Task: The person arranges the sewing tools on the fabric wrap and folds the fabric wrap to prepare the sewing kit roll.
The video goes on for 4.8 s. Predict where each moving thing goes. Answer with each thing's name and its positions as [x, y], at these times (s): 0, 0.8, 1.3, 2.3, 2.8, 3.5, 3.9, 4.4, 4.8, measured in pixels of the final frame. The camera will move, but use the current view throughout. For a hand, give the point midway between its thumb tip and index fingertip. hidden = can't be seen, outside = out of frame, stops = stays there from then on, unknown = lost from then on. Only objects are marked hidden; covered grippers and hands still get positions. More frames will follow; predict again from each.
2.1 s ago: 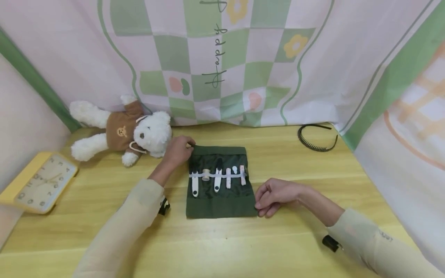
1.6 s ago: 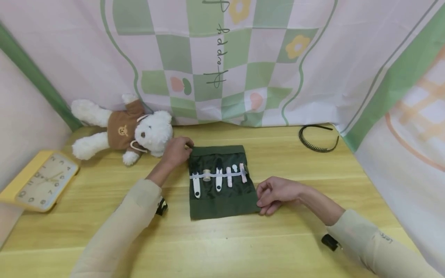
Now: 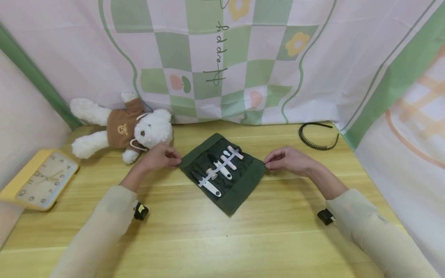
left hand: [190, 161] [187, 171] [188, 176] [192, 188] [193, 188] [196, 175] [201, 180] [203, 188] [201, 191]
right hand: [275, 166] [268, 149] [266, 145] [262, 141] [262, 140] [262, 148] [261, 164] [258, 184] [257, 187]

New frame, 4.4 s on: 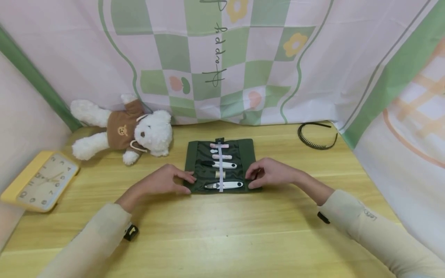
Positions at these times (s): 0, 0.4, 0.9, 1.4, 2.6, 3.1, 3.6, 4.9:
left hand: [203, 188] [201, 191] [202, 184] [197, 179] [198, 169] [200, 174] [200, 178] [200, 166]
right hand: [257, 183] [256, 187] [258, 188] [259, 180] [252, 164] [253, 167] [252, 177] [253, 165]

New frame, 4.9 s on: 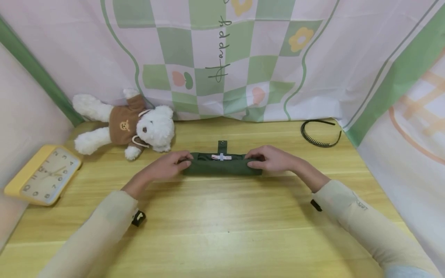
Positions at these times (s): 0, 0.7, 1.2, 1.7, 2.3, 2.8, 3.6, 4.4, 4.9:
left hand: [202, 162] [205, 156] [224, 163] [224, 165] [227, 163] [227, 164] [227, 161] [229, 165] [230, 167]
right hand: [255, 162] [256, 159] [253, 155] [240, 143] [237, 144] [235, 145] [234, 153] [233, 166] [233, 169]

